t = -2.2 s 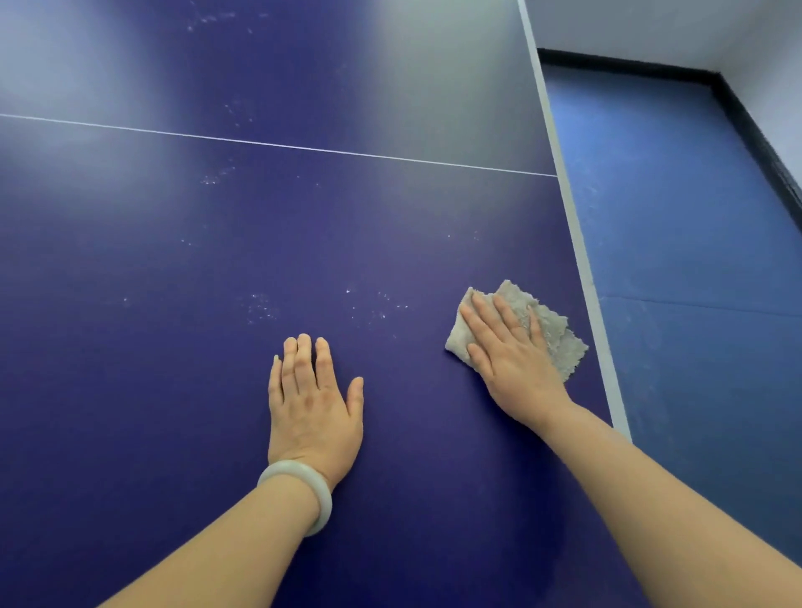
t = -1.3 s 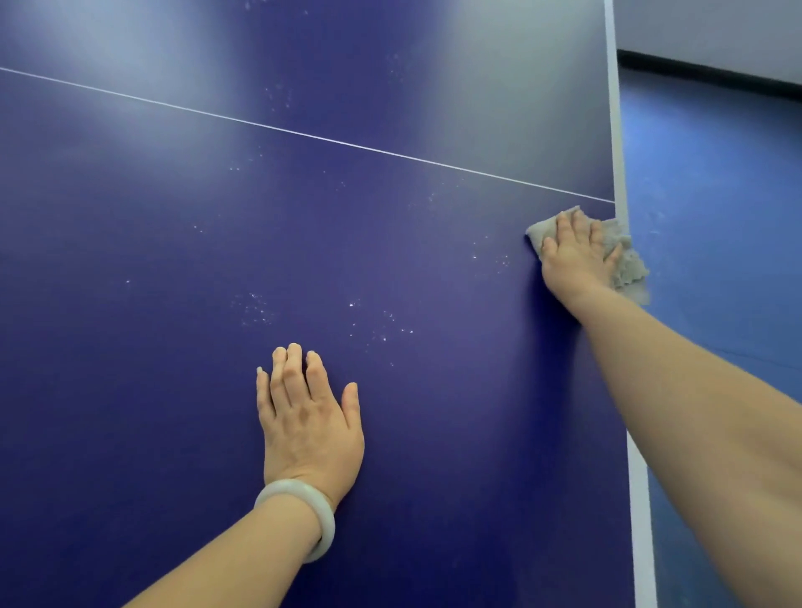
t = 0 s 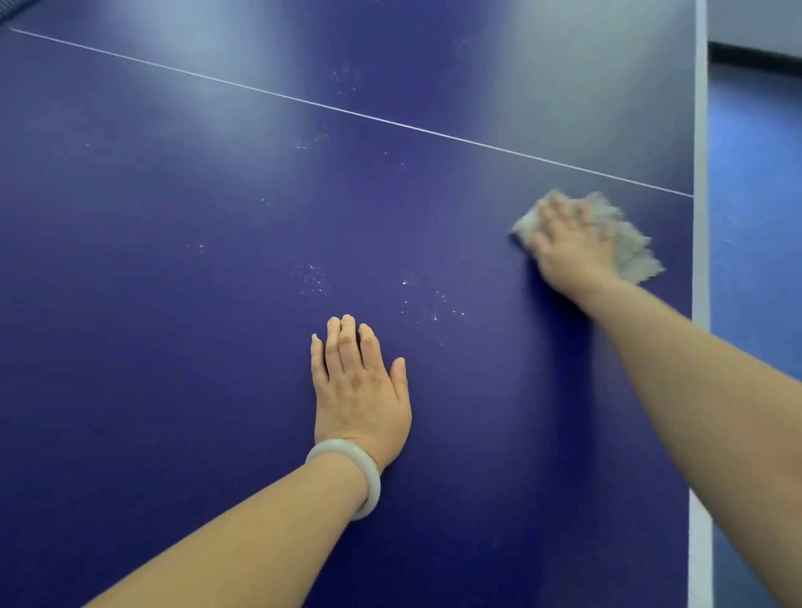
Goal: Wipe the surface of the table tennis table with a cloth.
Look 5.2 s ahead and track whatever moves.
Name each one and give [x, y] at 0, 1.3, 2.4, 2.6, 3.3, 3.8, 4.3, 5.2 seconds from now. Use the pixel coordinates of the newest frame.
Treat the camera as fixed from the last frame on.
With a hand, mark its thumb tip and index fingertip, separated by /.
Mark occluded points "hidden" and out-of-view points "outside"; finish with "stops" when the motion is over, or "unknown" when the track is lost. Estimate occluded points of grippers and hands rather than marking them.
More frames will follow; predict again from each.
gray cleaning cloth: [586, 238] [618, 404] [525, 437] [526, 432] [599, 361] [562, 331] [534, 379] [408, 380]
left hand: [394, 361]/[357, 332] [390, 360]/[356, 331] [390, 363]/[362, 325] [340, 366]/[336, 322] [266, 309]/[249, 273] stops
right hand: [537, 235]/[544, 202] [560, 396]/[569, 347] [471, 412]/[501, 367] [475, 405]/[501, 363] [563, 319]/[608, 304] [522, 299]/[554, 273] [494, 350]/[525, 316] [369, 365]/[395, 323]

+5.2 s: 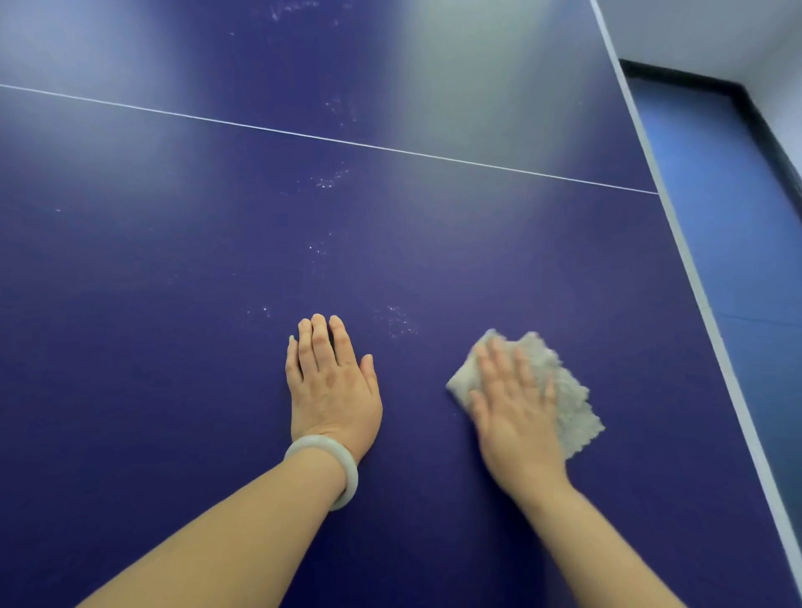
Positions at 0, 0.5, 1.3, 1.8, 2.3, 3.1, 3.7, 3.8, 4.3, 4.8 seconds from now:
gray cleaning cloth: [526, 392] [487, 366] [516, 432] [446, 367] [437, 271] [338, 162] [347, 206] [301, 235] [319, 273] [342, 340]
left hand: [362, 357]/[327, 319] [361, 355]/[327, 319] [361, 353]/[325, 317] [224, 330]/[190, 296] [210, 312]/[174, 294] [210, 312]/[175, 289] stops
right hand: [482, 388]/[491, 344] [443, 386]/[436, 339] [463, 425]/[480, 382] [400, 358]/[418, 319] [396, 264]/[410, 233] [293, 159]/[306, 133] [306, 213]/[309, 176] [255, 261]/[244, 224] [269, 281]/[276, 240] [298, 321]/[329, 284]

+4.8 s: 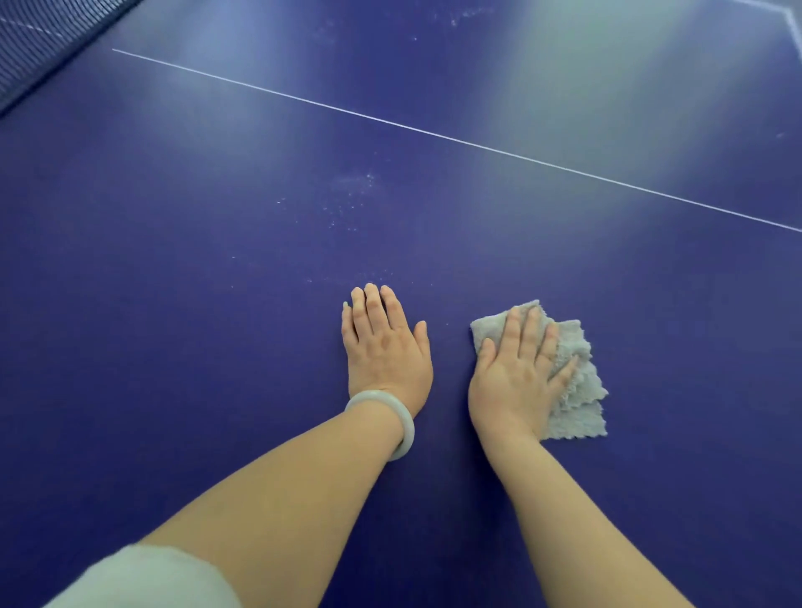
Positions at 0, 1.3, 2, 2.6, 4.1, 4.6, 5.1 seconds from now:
gray cleaning cloth: [543, 369] [531, 326] [533, 342] [419, 306] [399, 148] [272, 138] [346, 201]
left hand: [417, 322]/[377, 289] [262, 352]/[239, 316] [262, 353]/[241, 322] [261, 355]/[242, 328] [161, 247]/[141, 227] [163, 248]/[139, 228] [166, 252]/[139, 229]
right hand: [497, 342]/[529, 309] [484, 309]/[499, 275] [489, 319]/[516, 289] [371, 292]/[395, 255] [364, 138]/[386, 113] [218, 147]/[233, 117] [298, 178]/[340, 160]

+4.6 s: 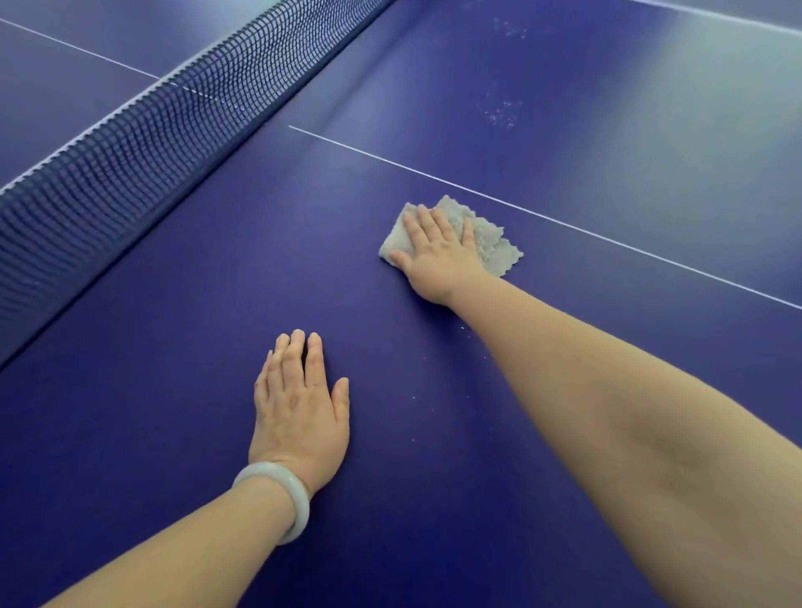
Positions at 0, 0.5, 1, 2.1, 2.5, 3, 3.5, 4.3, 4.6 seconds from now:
gray cleaning cloth: [451, 241] [539, 331] [520, 332] [489, 475] [456, 396] [430, 318] [393, 418] [343, 542] outside
left hand: [338, 376]/[309, 338] [339, 379]/[308, 341] [339, 378]/[308, 338] [341, 376]/[308, 335] [223, 439]/[200, 388] [206, 448]/[193, 401] [200, 446]/[192, 395] [130, 568]/[127, 499] outside/[3, 577]
right hand: [395, 249]/[410, 211] [484, 297]/[531, 277] [456, 337]/[464, 293] [436, 443]/[480, 401] [402, 381]/[428, 338] [381, 306]/[404, 272] [342, 436]/[345, 385] [276, 550]/[299, 479] outside

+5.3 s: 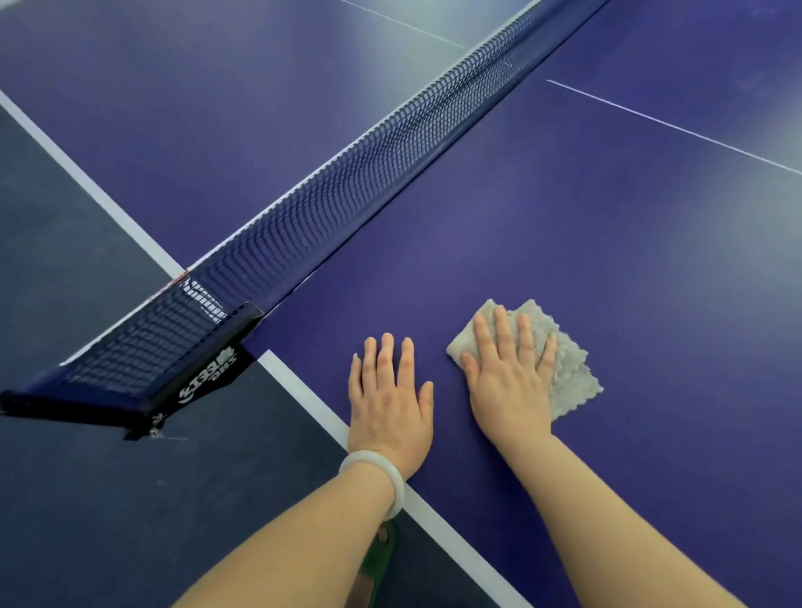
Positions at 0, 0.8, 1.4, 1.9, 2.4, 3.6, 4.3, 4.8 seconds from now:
gray cleaning cloth: [525, 357] [541, 389] [602, 580] outside outside hidden hidden hidden
left hand: [424, 381]/[400, 342] [422, 385]/[398, 343] [422, 386]/[400, 345] [522, 490]/[512, 418] outside/[598, 505] outside unknown
right hand: [471, 355]/[486, 315] [489, 369]/[517, 337] [543, 520]/[598, 499] outside outside unknown

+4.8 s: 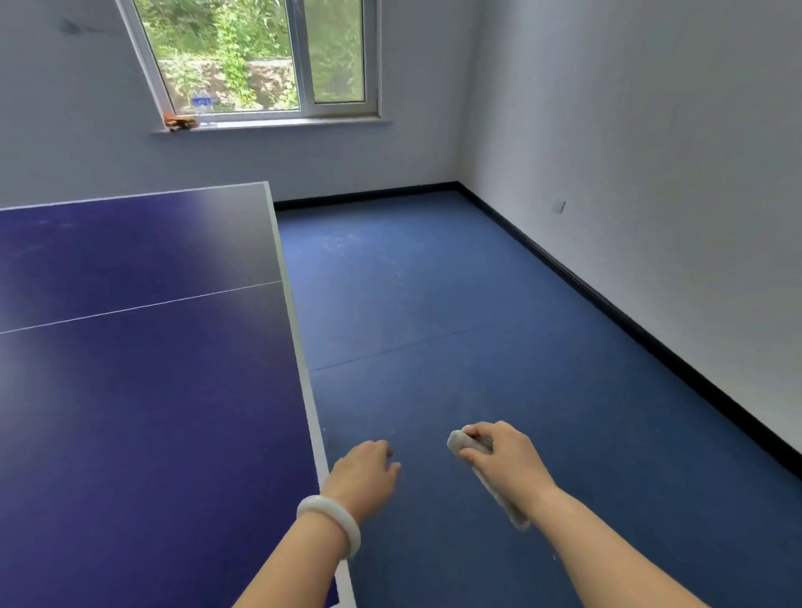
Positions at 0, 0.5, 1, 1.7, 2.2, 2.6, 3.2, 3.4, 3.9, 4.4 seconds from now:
gray cleaning cloth: [484, 471] [430, 358] [384, 268] [302, 237] [247, 247] [242, 263] [235, 265] [236, 276] [233, 280] [241, 277]
left hand: [395, 458]/[390, 449] [363, 378]/[356, 376] [323, 286]/[319, 292] [277, 270]/[271, 277] [229, 295]/[207, 306] stops
right hand: [457, 445]/[459, 449] [407, 349]/[403, 345] [365, 264]/[366, 266] [286, 234]/[281, 238] [234, 248]/[227, 250] [239, 269]/[225, 273] [239, 275]/[217, 279] [242, 285]/[221, 291] [236, 288]/[213, 294] [249, 287]/[225, 292]

